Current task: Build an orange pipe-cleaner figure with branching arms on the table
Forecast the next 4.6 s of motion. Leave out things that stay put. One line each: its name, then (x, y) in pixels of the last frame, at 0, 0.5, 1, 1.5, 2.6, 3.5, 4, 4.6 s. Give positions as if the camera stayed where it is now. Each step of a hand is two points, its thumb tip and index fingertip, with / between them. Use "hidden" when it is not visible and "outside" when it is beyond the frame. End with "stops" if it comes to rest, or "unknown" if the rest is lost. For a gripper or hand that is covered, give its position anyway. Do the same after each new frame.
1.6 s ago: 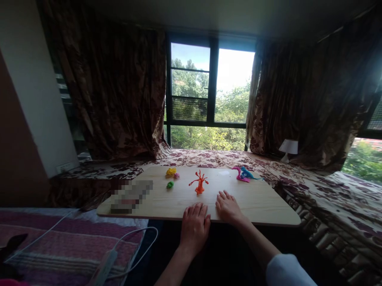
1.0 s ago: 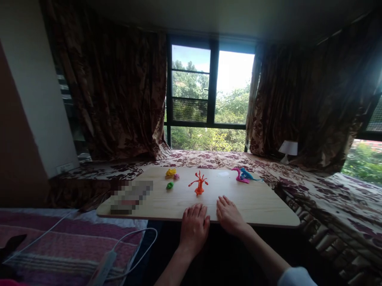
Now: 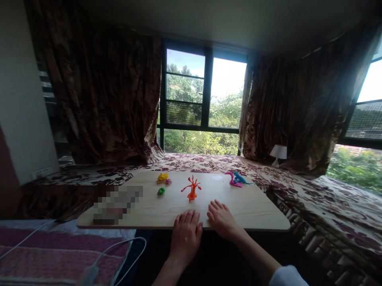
right hand: (209, 212)/(208, 204) (210, 205)/(210, 199) (212, 199)/(212, 194) (213, 197)/(213, 192) (211, 200)/(210, 194) (207, 218)/(201, 209) (213, 185)/(212, 186) (203, 203)/(205, 195)

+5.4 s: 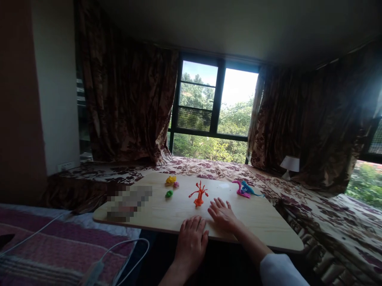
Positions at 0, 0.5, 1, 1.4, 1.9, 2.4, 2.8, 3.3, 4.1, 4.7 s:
orange clay roll: hidden hidden hidden hidden hidden hidden hidden (235, 215) (222, 216) (212, 217)
left hand: (206, 232)/(209, 221) (207, 231)/(210, 220) (208, 231)/(210, 220) (210, 231)/(212, 221) (210, 231)/(211, 221) (209, 231)/(211, 220) (209, 231)/(211, 220) (229, 218)/(232, 211) (225, 213)/(225, 220) (218, 210)/(219, 216)
right hand: (211, 213)/(210, 204) (213, 210)/(212, 203) (214, 209)/(215, 200) (215, 208)/(215, 200) (214, 211)/(215, 202) (215, 214)/(214, 204) (214, 221)/(211, 210) unknown

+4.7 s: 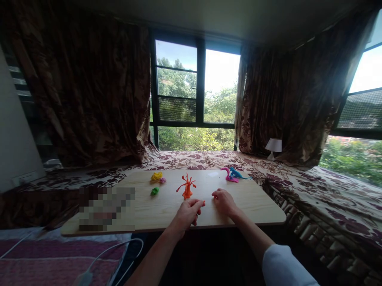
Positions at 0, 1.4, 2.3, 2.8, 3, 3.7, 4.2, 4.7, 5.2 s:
orange clay roll: (198, 209) (194, 217) (195, 212) (194, 210) (193, 210) (191, 210) (177, 205) (165, 201) (163, 205)
left hand: (204, 201)/(205, 207) (201, 204)/(201, 207) (200, 202)/(200, 206) (199, 202)/(199, 206) (200, 201)/(201, 206) (195, 203)/(196, 203) (197, 202)/(198, 207) (170, 201)/(169, 200) (178, 208)/(181, 206)
right hand: (216, 197)/(211, 195) (209, 197)/(209, 199) (207, 193)/(204, 193) (206, 198)/(200, 194) (203, 205)/(198, 205) (202, 198)/(197, 196) (198, 204)/(195, 206) (216, 197)/(212, 195) (214, 204)/(210, 204)

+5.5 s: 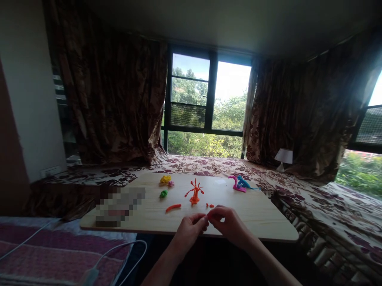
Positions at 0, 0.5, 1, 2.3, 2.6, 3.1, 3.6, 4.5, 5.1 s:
small orange clay piece: hidden hidden hidden hidden hidden hidden (205, 218) (224, 212) hidden
left hand: (207, 216)/(211, 218) (207, 215)/(211, 222) (202, 213)/(203, 217) (205, 221)/(208, 223) (206, 221)/(208, 224) (205, 220)/(208, 223) (205, 219)/(208, 221) (225, 212)/(226, 215) (229, 220)/(229, 222)
right hand: (212, 219)/(208, 220) (212, 221)/(209, 223) (227, 214)/(223, 214) (237, 245)/(233, 221) (234, 250)/(228, 223) (234, 254)/(226, 226) (237, 256)/(230, 226) (229, 221)/(225, 214) (239, 219)/(234, 218)

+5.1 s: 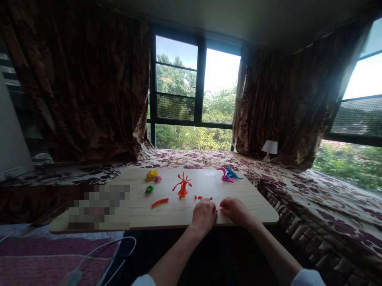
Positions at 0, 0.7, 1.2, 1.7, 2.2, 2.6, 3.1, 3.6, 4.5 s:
left hand: (215, 211)/(215, 212) (188, 213)/(190, 216) stops
right hand: (225, 208)/(221, 208) (222, 209)/(219, 215) (216, 234)/(217, 211) (225, 232)/(220, 212) (224, 233)/(218, 214) (219, 229)/(215, 210) (219, 229)/(214, 210) (218, 230)/(210, 212) (224, 236)/(215, 215)

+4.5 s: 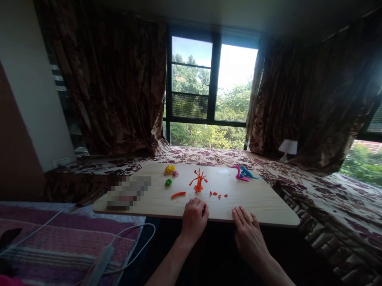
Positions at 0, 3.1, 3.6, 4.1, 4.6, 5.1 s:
smartphone: (128, 193) (228, 238) (226, 235) (214, 227) (144, 189) (141, 189)
right hand: (241, 232)/(232, 211) (265, 184)/(237, 173) (263, 182)/(237, 170) (242, 177)/(227, 165) (233, 190)/(228, 186) (231, 219)/(224, 209)

